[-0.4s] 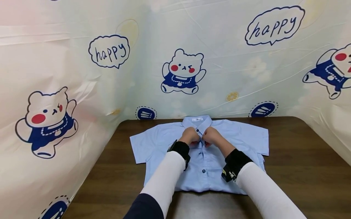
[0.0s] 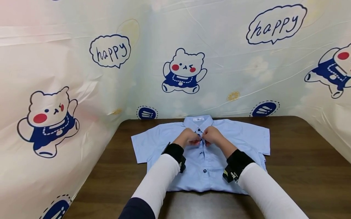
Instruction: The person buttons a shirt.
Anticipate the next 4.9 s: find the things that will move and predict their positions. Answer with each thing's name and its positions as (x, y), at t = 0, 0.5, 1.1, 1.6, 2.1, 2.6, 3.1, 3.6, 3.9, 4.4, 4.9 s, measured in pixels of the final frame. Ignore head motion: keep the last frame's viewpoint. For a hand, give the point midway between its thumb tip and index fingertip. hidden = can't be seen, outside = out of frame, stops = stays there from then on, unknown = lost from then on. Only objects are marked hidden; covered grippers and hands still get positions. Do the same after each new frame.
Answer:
light blue button-up shirt: (202, 155) (202, 154) (202, 154) (202, 154) (202, 154) (202, 155) (201, 148) stops
left hand: (195, 140) (195, 138) (193, 136) (194, 139) (185, 152) (176, 172) (177, 162) (178, 157) (189, 145) (194, 146) (195, 145)
right hand: (198, 139) (198, 140) (198, 139) (198, 139) (208, 148) (221, 167) (218, 157) (217, 153) (202, 145) (202, 144) (200, 143)

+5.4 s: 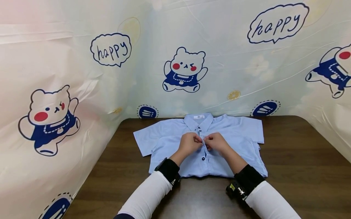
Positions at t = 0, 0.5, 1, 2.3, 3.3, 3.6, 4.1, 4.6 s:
left hand: (197, 143) (194, 140) (195, 140) (177, 163) (194, 152) stops
right hand: (199, 142) (197, 145) (199, 144) (217, 160) (203, 155) stops

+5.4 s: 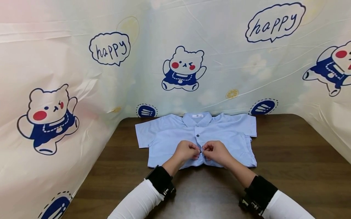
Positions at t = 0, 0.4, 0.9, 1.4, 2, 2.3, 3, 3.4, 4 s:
light blue button-up shirt: (198, 140) (198, 140) (198, 140) (198, 140) (199, 141) (199, 141) (199, 147) (200, 149) (202, 151)
left hand: (195, 152) (195, 149) (195, 152) (194, 153) (195, 154) (187, 156) (160, 172) (155, 175) (143, 175)
right hand: (197, 153) (197, 151) (197, 154) (197, 154) (198, 154) (203, 158) (228, 165) (239, 175) (255, 172)

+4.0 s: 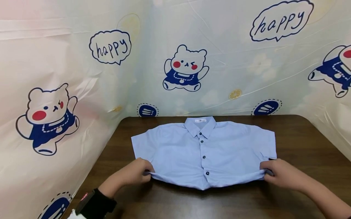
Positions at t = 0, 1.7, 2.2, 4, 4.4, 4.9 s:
left hand: (144, 176) (180, 168) (176, 163) unknown
right hand: (259, 175) (218, 171) (226, 174) unknown

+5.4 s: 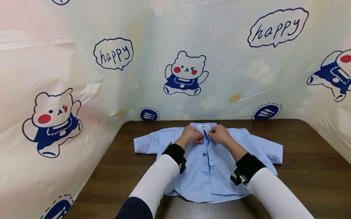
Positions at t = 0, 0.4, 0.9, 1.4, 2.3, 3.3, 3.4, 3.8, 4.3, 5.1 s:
left hand: (198, 136) (200, 135) (199, 134) (198, 134) (198, 135) (199, 157) (199, 157) (202, 156) (201, 153) (201, 151)
right hand: (204, 135) (202, 135) (201, 136) (200, 137) (201, 136) (204, 154) (205, 154) (207, 155) (203, 156) (203, 154)

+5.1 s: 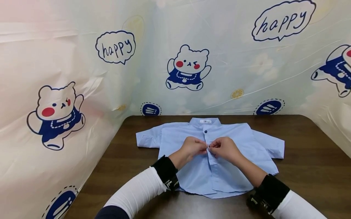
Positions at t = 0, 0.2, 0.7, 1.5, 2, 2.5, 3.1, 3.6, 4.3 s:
light blue button-up shirt: (210, 155) (210, 155) (209, 155) (210, 155) (207, 147) (207, 148) (207, 147) (209, 145) (205, 153)
left hand: (203, 146) (203, 146) (203, 146) (175, 150) (171, 147) (166, 128) (161, 124) (153, 133) (146, 173)
right hand: (205, 149) (205, 148) (205, 147) (227, 152) (228, 146) unknown

